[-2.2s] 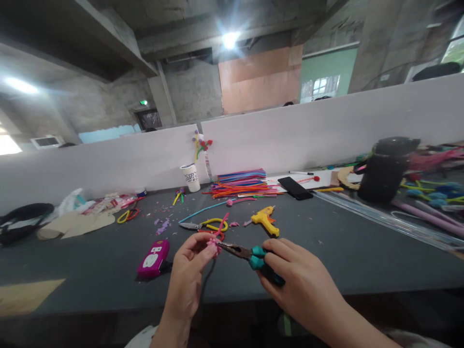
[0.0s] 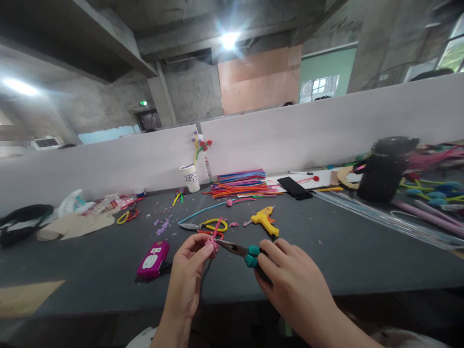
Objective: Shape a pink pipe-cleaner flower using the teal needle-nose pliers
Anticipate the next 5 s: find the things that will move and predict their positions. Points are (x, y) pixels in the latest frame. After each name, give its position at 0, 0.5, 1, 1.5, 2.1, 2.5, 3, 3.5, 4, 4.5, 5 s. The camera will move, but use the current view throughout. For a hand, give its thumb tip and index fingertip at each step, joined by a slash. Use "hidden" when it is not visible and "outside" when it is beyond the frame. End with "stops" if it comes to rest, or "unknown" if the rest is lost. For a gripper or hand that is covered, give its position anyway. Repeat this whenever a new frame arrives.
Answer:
teal needle-nose pliers: (252, 255) (254, 255) (254, 255) (253, 254) (263, 251) (261, 257) stops
right hand: (263, 263)/(262, 272) (262, 262)/(263, 271) (262, 262)/(263, 270) (260, 259)/(261, 268) (269, 263)/(272, 271) (268, 267)/(271, 274) (265, 266)/(267, 273) (264, 264)/(264, 269) stops

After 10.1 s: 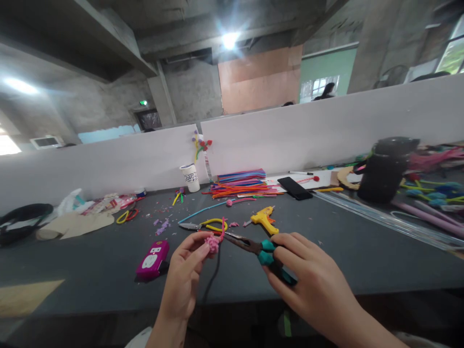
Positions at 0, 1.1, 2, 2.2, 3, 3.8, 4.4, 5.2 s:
pink pipe-cleaner flower: (212, 244) (217, 249) (217, 246) (215, 240) (222, 244) (218, 238) (223, 236) (191, 215)
teal needle-nose pliers: (265, 251) (259, 259) (261, 255) (264, 250) (245, 237) (234, 241) (239, 246) (330, 321)
left hand: (209, 242)/(210, 236) (217, 249)/(216, 241) (213, 245)/(216, 238) (209, 245)/(212, 234) (224, 244)/(217, 233) (228, 245)/(220, 236) (234, 242)/(230, 248) (196, 214)/(193, 211)
right hand: (271, 261)/(271, 267) (266, 266)/(266, 272) (267, 264)/(268, 270) (269, 257)/(271, 265) (237, 250)/(237, 250) (227, 258)/(226, 261) (233, 255)/(233, 265) (320, 333)/(311, 326)

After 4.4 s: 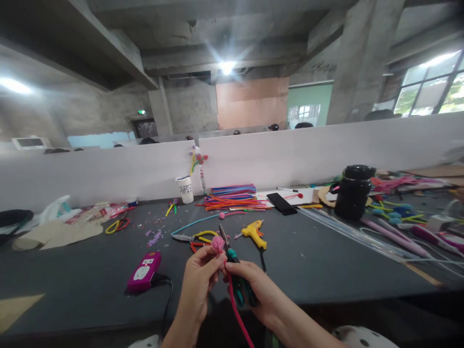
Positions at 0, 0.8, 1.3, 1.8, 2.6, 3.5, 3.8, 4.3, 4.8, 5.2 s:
pink pipe-cleaner flower: (218, 246) (195, 225) (194, 230) (193, 238) hidden hidden hidden (256, 241) (254, 225) (206, 232)
teal needle-nose pliers: (231, 255) (309, 328) (300, 299) (315, 322) hidden hidden hidden outside outside (306, 323)
left hand: (227, 251)/(223, 257) (200, 224)/(197, 222) unknown
right hand: (226, 264)/(225, 274) (298, 333)/(292, 329) (289, 296)/(284, 301) (303, 330)/(297, 326) unknown

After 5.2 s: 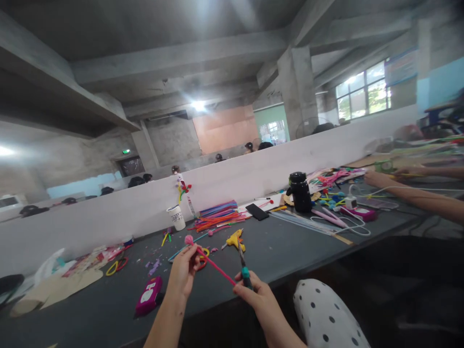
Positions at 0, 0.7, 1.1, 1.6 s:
pink pipe-cleaner flower: (189, 241) (200, 237) (209, 228) (204, 231)
teal needle-nose pliers: (246, 275) (261, 239) stops
left hand: (201, 242)/(201, 249) (208, 240)/(209, 249) (215, 228)/(217, 235) (210, 229)/(209, 238)
right hand: (235, 287)/(239, 295) (257, 240)/(259, 242) (216, 239)/(217, 244) (222, 243)/(222, 246)

